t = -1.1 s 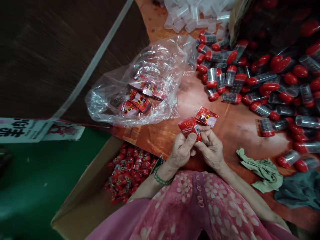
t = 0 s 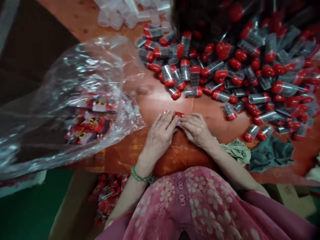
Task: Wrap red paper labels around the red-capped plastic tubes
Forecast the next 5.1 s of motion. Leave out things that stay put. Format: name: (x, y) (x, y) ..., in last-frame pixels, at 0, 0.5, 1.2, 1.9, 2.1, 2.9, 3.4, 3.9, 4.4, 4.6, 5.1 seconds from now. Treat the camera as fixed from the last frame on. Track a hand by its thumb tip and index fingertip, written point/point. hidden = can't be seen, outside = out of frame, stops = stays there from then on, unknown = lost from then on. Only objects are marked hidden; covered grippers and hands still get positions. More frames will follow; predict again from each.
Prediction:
red printed label sleeve: hidden hidden (178, 119) (182, 125) (172, 123) (171, 143) (171, 149) (172, 149) (172, 150) (174, 145) (168, 147)
red-capped clear tube: (229, 111) (229, 109) (225, 116) (212, 123) (214, 125) (189, 138) (187, 146) (192, 146) (189, 147) (185, 144) (179, 146)
left hand: (175, 128)/(180, 117) (179, 123)/(181, 122) (180, 119)/(177, 122) (178, 125)/(176, 128) (170, 123)/(168, 126) (176, 145)/(174, 143) (178, 150)/(177, 148) (180, 150)/(179, 150) (180, 152)/(181, 149) (180, 146)/(180, 145) (161, 146)/(171, 131)
right hand: (183, 125)/(177, 124) (219, 110)/(222, 104) (224, 110)/(221, 104) (214, 124)/(207, 117) (216, 128)/(206, 119) (193, 144)/(185, 137) (191, 149)/(185, 145) (190, 150)/(188, 152) (187, 150)/(182, 151) (184, 148)/(180, 147) (181, 146)/(175, 140)

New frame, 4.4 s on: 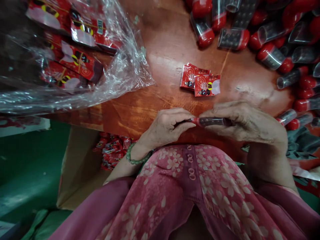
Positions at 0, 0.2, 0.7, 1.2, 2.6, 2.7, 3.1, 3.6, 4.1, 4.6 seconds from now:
red printed label sleeve: (186, 121) (189, 116) (183, 116) (172, 105) (170, 119) (170, 125) (150, 139) hidden hidden hidden
red-capped clear tube: (210, 121) (205, 117) (199, 117) (190, 111) (183, 129) (182, 133) (150, 139) hidden hidden hidden
red printed label sleeve: (207, 85) (207, 85) (207, 85) (207, 85) (207, 85) (207, 85) (207, 85) (204, 87) (208, 77) (202, 78)
left hand: (196, 125)/(197, 123) (198, 119)/(196, 118) (179, 112)/(190, 96) (182, 109)/(169, 89) (171, 127)/(191, 111) (173, 136)/(191, 121) (157, 147)/(172, 143) (124, 135)/(95, 117) (205, 89)/(213, 83) (206, 77)/(202, 81)
right hand: (207, 125)/(198, 125) (204, 121)/(196, 119) (201, 119)/(191, 110) (190, 118)/(186, 106) (184, 143)/(190, 129) (182, 151)/(192, 133) (165, 164)/(181, 148) (212, 96)/(207, 86) (217, 94)/(206, 90) (257, 66)/(262, 55)

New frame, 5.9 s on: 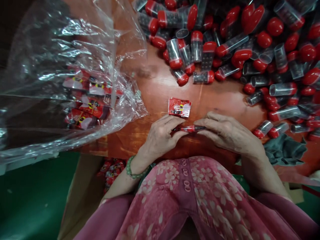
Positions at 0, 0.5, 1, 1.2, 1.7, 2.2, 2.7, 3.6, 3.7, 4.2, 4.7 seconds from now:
red printed label sleeve: (180, 129) (182, 133) (185, 134) (183, 130) (167, 115) (163, 106) (156, 101) (153, 88) (154, 92) (152, 91) (158, 80)
red-capped clear tube: (195, 129) (196, 131) (194, 132) (196, 128) (185, 124) (181, 120) (177, 115) (174, 109) (174, 110) (174, 110) (175, 103)
left hand: (189, 131)/(186, 124) (190, 138)/(187, 142) (192, 137)/(190, 137) (187, 135)/(187, 123) (178, 119)/(178, 122) (180, 119)/(176, 121) (179, 115)/(182, 115) (170, 102)/(182, 103) (171, 103)/(182, 105) (173, 106)/(181, 104) (168, 99)/(172, 104)
right hand: (199, 131)/(192, 126) (192, 137)/(190, 135) (191, 128)/(191, 132) (199, 119)/(197, 125) (188, 128)/(182, 119) (186, 125)/(180, 122) (180, 125)/(177, 124) (174, 118)/(173, 120) (175, 120)/(172, 121) (172, 118)/(175, 124) (177, 110)/(176, 117)

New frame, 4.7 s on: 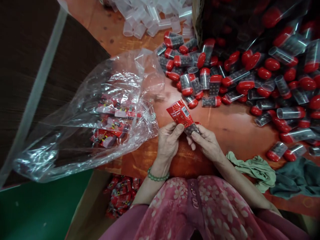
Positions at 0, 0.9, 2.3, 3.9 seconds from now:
red printed label sleeve: (180, 114) (178, 129) hidden hidden
red-capped clear tube: (190, 127) (190, 138) hidden hidden
red-capped clear tube: (277, 151) (277, 151) (274, 152) (263, 126)
left hand: (184, 125)/(187, 127) (189, 135)/(192, 130) (169, 166)/(171, 156) unknown
right hand: (191, 133)/(190, 138) (189, 143)/(187, 138) (264, 150)/(267, 138) outside

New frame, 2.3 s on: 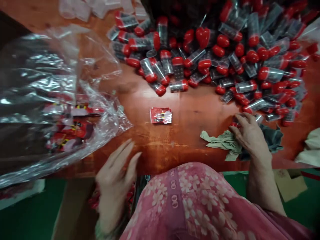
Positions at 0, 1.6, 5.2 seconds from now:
red printed label sleeve: (161, 116) hidden (194, 120)
red-capped clear tube: (236, 125) (209, 103) (209, 103)
right hand: (231, 125)/(232, 115) (287, 87)/(282, 87) (273, 117)/(270, 118)

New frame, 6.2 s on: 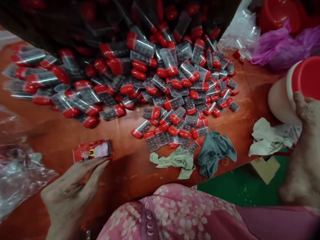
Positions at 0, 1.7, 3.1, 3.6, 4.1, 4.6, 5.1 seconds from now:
red printed label sleeve: (104, 159) (97, 168) (95, 183) (102, 185) (95, 184) (62, 183) (29, 178)
red-capped clear tube: hidden hidden (114, 174) (113, 178) (110, 176) (88, 177) (64, 181)
left hand: (106, 164)/(105, 159) (100, 170)/(97, 173) (103, 182)/(101, 181) (109, 184)/(114, 178) unknown

